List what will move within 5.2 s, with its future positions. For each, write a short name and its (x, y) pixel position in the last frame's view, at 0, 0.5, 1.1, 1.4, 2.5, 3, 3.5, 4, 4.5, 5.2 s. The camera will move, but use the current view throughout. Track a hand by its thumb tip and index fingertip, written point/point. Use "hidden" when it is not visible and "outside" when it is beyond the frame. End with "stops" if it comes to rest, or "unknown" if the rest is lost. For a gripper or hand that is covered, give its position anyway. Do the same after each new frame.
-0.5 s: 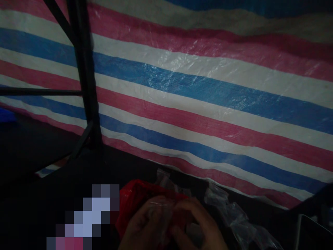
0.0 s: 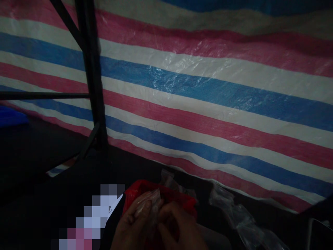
small clear plastic bag: (151, 210) (137, 209) (122, 207) (139, 216) (145, 212) (148, 215) (150, 213) (138, 206) (138, 209) (132, 207)
red plastic bag: (159, 196) (159, 196) (159, 196) (154, 206) (162, 195) (162, 195) (162, 195) (162, 195) (162, 195) (154, 204)

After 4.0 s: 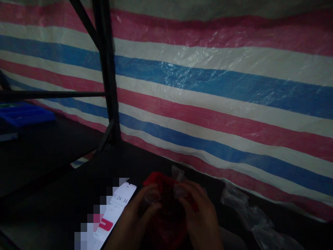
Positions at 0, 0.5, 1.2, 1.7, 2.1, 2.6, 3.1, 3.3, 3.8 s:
small clear plastic bag: (152, 198) (151, 201) (147, 199) (140, 201) (142, 200) (144, 200) (161, 207) (162, 206) (163, 205)
red plastic bag: (168, 200) (168, 200) (167, 198) (161, 198) (160, 199) (162, 183) stops
left hand: (158, 202)/(158, 188) (162, 201)/(157, 192) (159, 199)/(157, 195) (156, 195)/(153, 197) unknown
right hand: (182, 199)/(173, 187) (189, 215)/(176, 197) (181, 217)/(168, 204) (177, 228)/(161, 215) (176, 235)/(157, 220) (178, 216)/(167, 199) (173, 213)/(162, 196) (176, 214)/(161, 199) (175, 207)/(160, 196)

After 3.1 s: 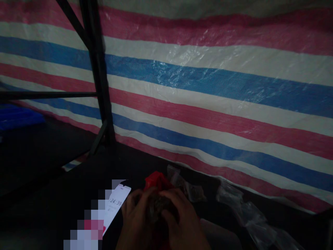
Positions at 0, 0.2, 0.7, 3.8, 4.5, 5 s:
red plastic bag: (157, 185) (157, 185) (157, 185) (168, 189) (169, 184) (169, 184)
left hand: (147, 204)/(153, 191) (153, 208)/(157, 191) (156, 209)/(156, 189) unknown
right hand: (167, 214)/(156, 197) (171, 214)/(155, 200) (169, 208)/(154, 197) (173, 223)/(160, 203) (173, 220)/(158, 203) (175, 215)/(153, 204)

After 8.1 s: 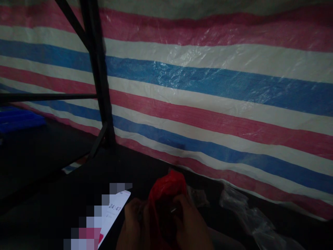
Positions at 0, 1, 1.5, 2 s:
small clear plastic bag: (140, 217) (138, 216) (137, 214) (152, 214)
red plastic bag: (166, 199) (165, 198) (167, 200) (174, 188)
left hand: (141, 202)/(142, 202) (146, 216)/(140, 194) (148, 209)/(139, 192) unknown
right hand: (183, 219)/(170, 205) (175, 233)/(162, 212) (169, 241)/(154, 223) (168, 220)/(154, 200)

